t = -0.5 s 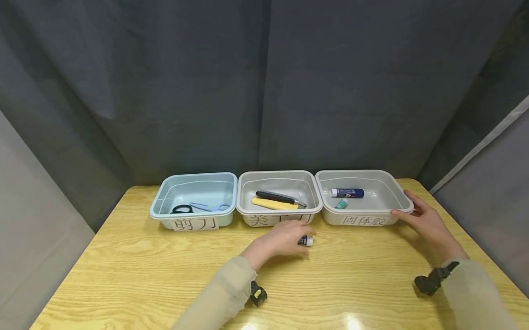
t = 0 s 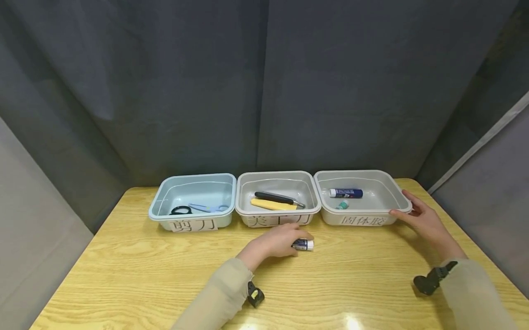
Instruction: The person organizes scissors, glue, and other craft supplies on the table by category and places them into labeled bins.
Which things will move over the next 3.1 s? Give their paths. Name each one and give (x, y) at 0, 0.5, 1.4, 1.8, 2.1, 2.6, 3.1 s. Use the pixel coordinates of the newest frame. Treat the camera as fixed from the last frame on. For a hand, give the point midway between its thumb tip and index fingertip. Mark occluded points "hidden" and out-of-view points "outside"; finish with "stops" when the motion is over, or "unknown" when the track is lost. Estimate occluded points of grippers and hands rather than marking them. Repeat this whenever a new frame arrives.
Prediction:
dark blue glue stick with white end: (303, 245) (311, 244) (345, 222) (356, 210) (355, 205) (357, 204) hidden
left hand: (312, 244) (322, 243) (356, 222) (366, 211) (367, 206) (366, 202) (363, 204)

